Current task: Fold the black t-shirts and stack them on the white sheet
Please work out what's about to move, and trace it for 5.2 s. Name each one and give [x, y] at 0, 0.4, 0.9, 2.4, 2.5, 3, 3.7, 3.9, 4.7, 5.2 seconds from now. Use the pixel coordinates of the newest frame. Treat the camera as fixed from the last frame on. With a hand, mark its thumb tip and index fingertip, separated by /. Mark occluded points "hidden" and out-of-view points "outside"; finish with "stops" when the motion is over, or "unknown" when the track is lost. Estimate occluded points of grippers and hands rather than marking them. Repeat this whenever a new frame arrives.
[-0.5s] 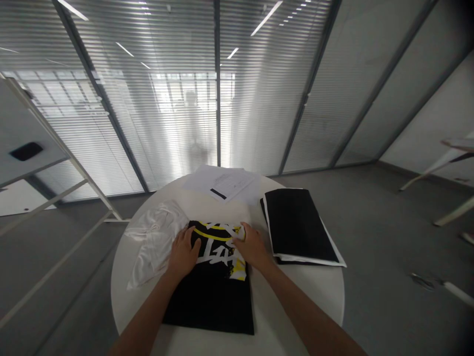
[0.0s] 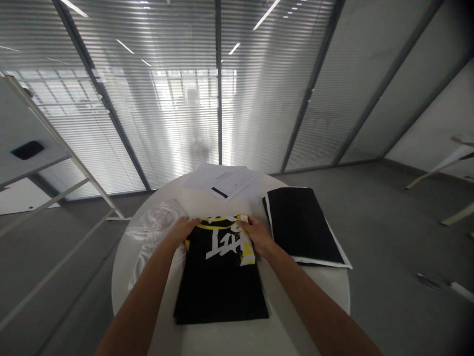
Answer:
black t-shirt with white and yellow print: [220, 267] [221, 266] [218, 265] [226, 277] [226, 278] [224, 276] [223, 279] [221, 285] [231, 261] [304, 228]
right hand: [238, 221]/[236, 218] [244, 213]/[241, 219] [241, 242]/[248, 207] [235, 266]/[235, 245] [238, 264]/[240, 244] [244, 256]/[248, 240] [238, 235]/[236, 225] [238, 238]/[236, 224] [249, 233]/[241, 229] [311, 194]/[314, 185]

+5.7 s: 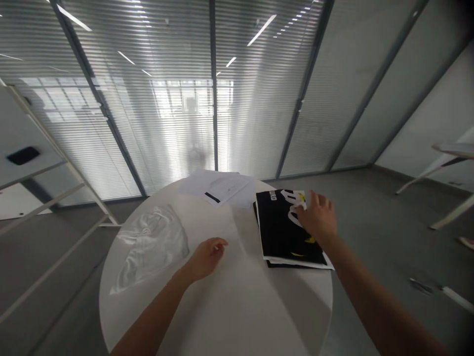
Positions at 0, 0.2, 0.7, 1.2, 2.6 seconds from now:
white t-shirt: [150, 245] [150, 245] [150, 245] [146, 245] [184, 258]
left hand: [223, 248]/[228, 247] [173, 245]/[177, 242] [163, 255]/[166, 246] [159, 254]/[161, 254] [171, 253]/[174, 261]
right hand: [298, 205]/[309, 192] [269, 209]/[266, 200] [222, 250]/[214, 247] [222, 253]/[214, 248] [210, 260]/[212, 245]

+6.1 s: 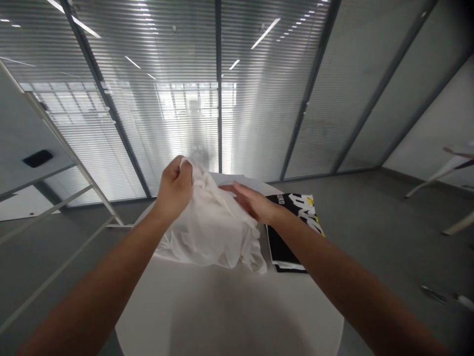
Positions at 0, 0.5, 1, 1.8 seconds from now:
white t-shirt: [207, 225] [203, 199] [199, 213] [212, 245]
left hand: [188, 161]/[189, 177] [142, 99]/[149, 116] [140, 142]/[148, 143] [206, 218]/[202, 226]
right hand: [233, 186]/[218, 192] [247, 208]/[239, 202] [249, 199]/[242, 200] [216, 212]/[221, 216]

